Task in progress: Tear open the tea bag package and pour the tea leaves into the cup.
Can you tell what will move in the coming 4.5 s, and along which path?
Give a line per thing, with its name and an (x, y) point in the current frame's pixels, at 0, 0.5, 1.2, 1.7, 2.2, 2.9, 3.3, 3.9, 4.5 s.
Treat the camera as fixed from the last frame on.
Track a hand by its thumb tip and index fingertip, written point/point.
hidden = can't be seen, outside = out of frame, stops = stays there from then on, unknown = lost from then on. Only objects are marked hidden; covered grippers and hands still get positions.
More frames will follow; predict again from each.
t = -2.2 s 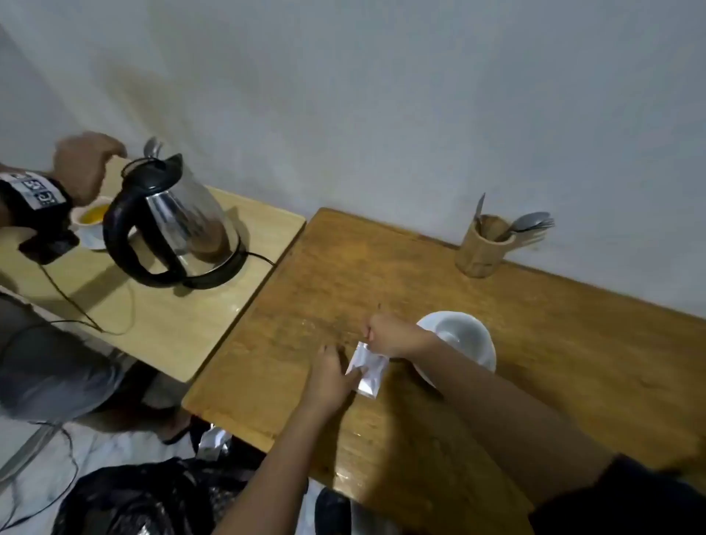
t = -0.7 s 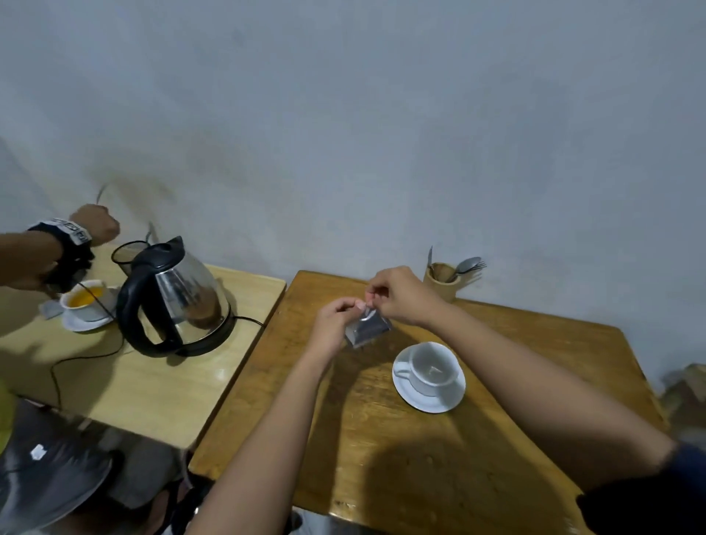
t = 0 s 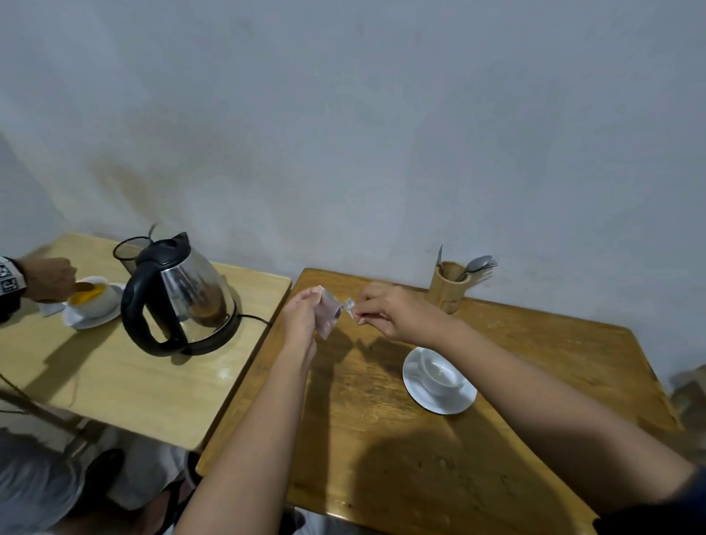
silver foil tea packet: (327, 312) (298, 302) (307, 333) (332, 327) (415, 299) (483, 314) (478, 326) (463, 346) (455, 351)
narrow silver foil strip: (349, 307) (347, 353) (344, 400) (357, 382) stops
left hand: (320, 292)/(324, 295) (286, 287)/(286, 288) (298, 316)/(300, 312) (323, 310)/(323, 306) (407, 281)/(408, 278) (469, 308)/(470, 299) (477, 316)/(473, 312) (451, 343)/(456, 337) (439, 346)/(445, 346)
right hand: (359, 319)/(354, 318) (362, 333)/(356, 340) (367, 392)/(359, 390) (368, 361)/(362, 365) (415, 319)/(420, 320) (487, 322)/(493, 318) (486, 332)/(485, 322) (473, 345)/(474, 337) (463, 342)/(453, 336)

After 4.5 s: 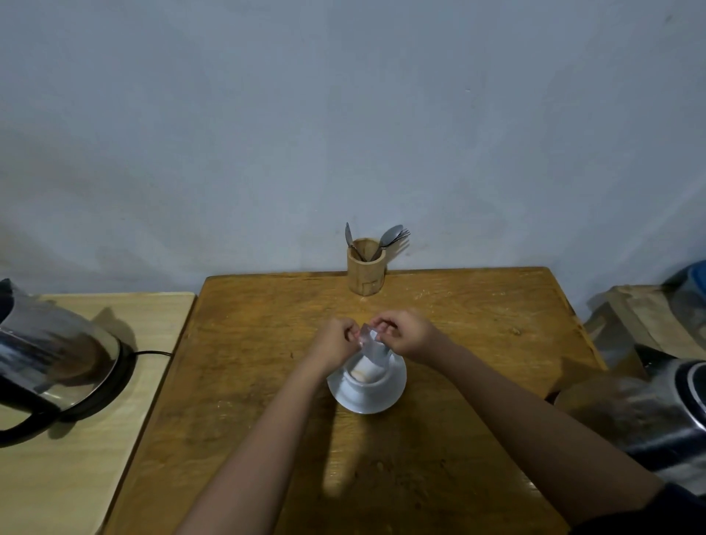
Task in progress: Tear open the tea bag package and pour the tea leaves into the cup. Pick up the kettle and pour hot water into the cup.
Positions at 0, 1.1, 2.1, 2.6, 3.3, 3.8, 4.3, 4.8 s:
silver foil tea packet: (374, 345) (366, 346) (367, 348) (366, 316) (281, 380) (277, 425) (278, 426) (284, 429)
left hand: (357, 343)/(362, 342) (353, 348)/(353, 353) (352, 346)/(355, 352) (353, 328)/(354, 315) (263, 383)/(258, 374) (260, 430)/(258, 425) (259, 433)/(259, 427) (276, 405)/(275, 394)
right hand: (380, 334)/(369, 329) (379, 345)/(380, 354) (369, 337)/(365, 332) (378, 309)/(376, 305) (296, 387)/(294, 390) (293, 425)/(292, 424) (290, 425)/(288, 411) (323, 395)/(316, 390)

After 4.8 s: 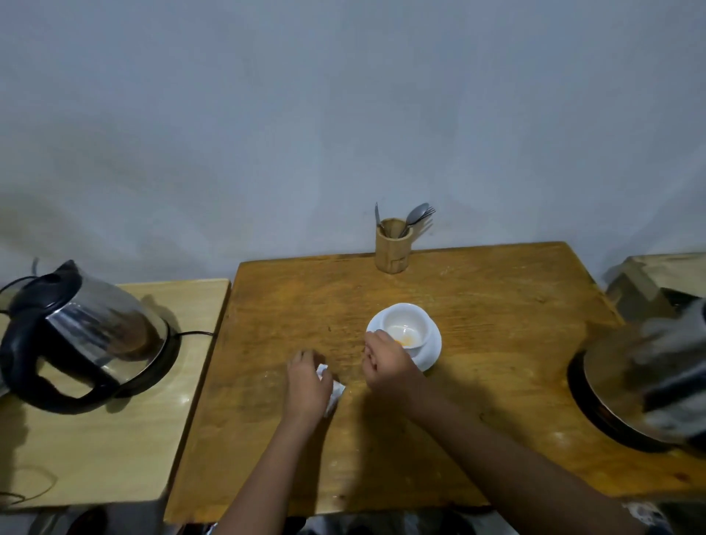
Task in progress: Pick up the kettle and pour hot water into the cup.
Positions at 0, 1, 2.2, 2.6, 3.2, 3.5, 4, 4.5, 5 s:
silver foil tea packet: (331, 392) (312, 391) stops
steel electric kettle with black handle: (651, 377) (691, 375) (685, 346) (590, 297) (515, 295) (509, 291) (501, 292) (501, 297) (502, 300)
left hand: (324, 368)/(321, 360) (379, 332)/(379, 331) (384, 337)/(383, 331) (378, 333)/(381, 336) stops
right hand: (371, 353)/(363, 350) outside outside outside/(700, 271) (548, 220)/(562, 247) (527, 218)/(543, 245) (506, 224)/(518, 252) (505, 227)/(516, 256) (508, 231)/(523, 259)

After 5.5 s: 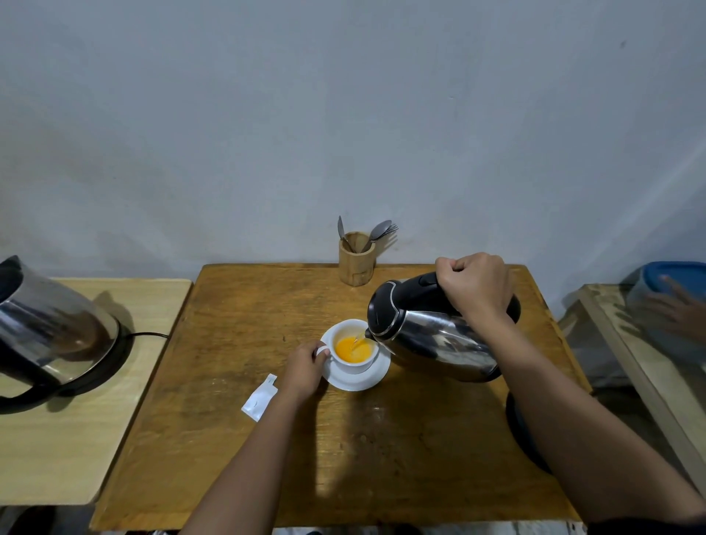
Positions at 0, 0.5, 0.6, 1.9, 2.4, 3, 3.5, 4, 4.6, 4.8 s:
right hand: (448, 260)/(453, 290) (451, 262)/(458, 292) (450, 262)/(458, 291) (455, 269)/(458, 300) stops

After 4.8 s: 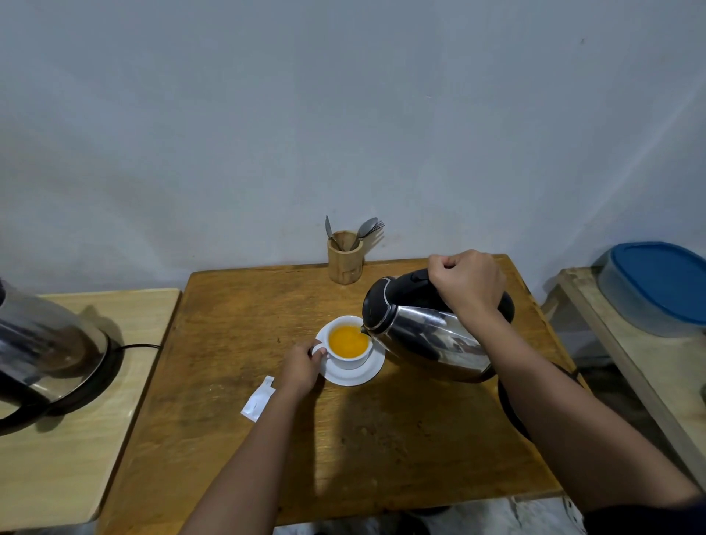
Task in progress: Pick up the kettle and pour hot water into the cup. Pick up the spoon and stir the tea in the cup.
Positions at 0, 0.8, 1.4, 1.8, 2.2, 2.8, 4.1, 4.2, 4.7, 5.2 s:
steel electric kettle with black handle: (430, 327) (489, 339) (585, 373) (599, 379) (602, 385) (601, 389) hidden hidden (577, 361) (577, 361)
metal spoon: (329, 231) (329, 231) (329, 231) (329, 231) (329, 231) (329, 231) (329, 234) (328, 233) (316, 250) (363, 334)
right hand: (441, 257)/(446, 287) (588, 297)/(564, 316) outside/(690, 403) outside outside outside (343, 238)/(345, 241) (342, 239)/(343, 242) (339, 250)/(337, 256) (375, 321)/(378, 326)

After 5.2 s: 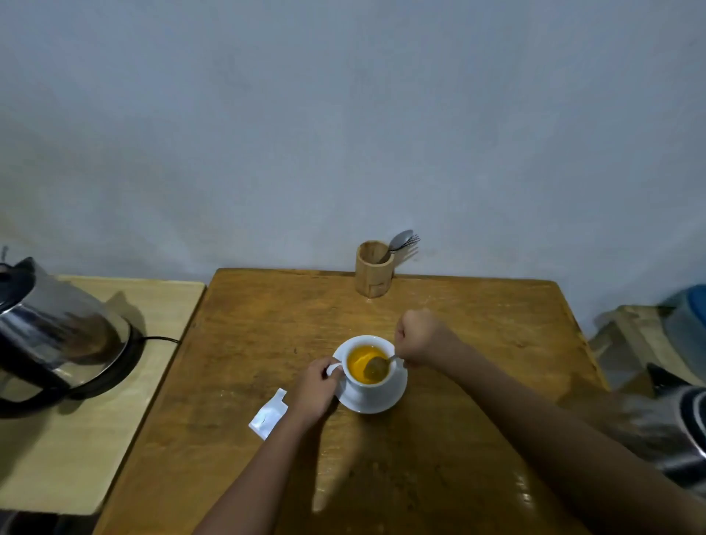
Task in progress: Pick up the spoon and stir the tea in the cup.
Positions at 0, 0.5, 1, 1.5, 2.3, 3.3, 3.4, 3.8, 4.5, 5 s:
metal spoon: (385, 363) (382, 355) (365, 366) (376, 357) (375, 354) (365, 356) (364, 363) (370, 353) (380, 357) (362, 361)
right hand: (400, 349)/(402, 354) (396, 337)/(398, 350) (364, 346)/(366, 352) (371, 341)/(370, 344) (368, 336)/(373, 346) (357, 342)/(365, 351) (357, 348)/(366, 359) (365, 337)/(369, 344) (374, 346)/(377, 350) (362, 353)/(361, 354)

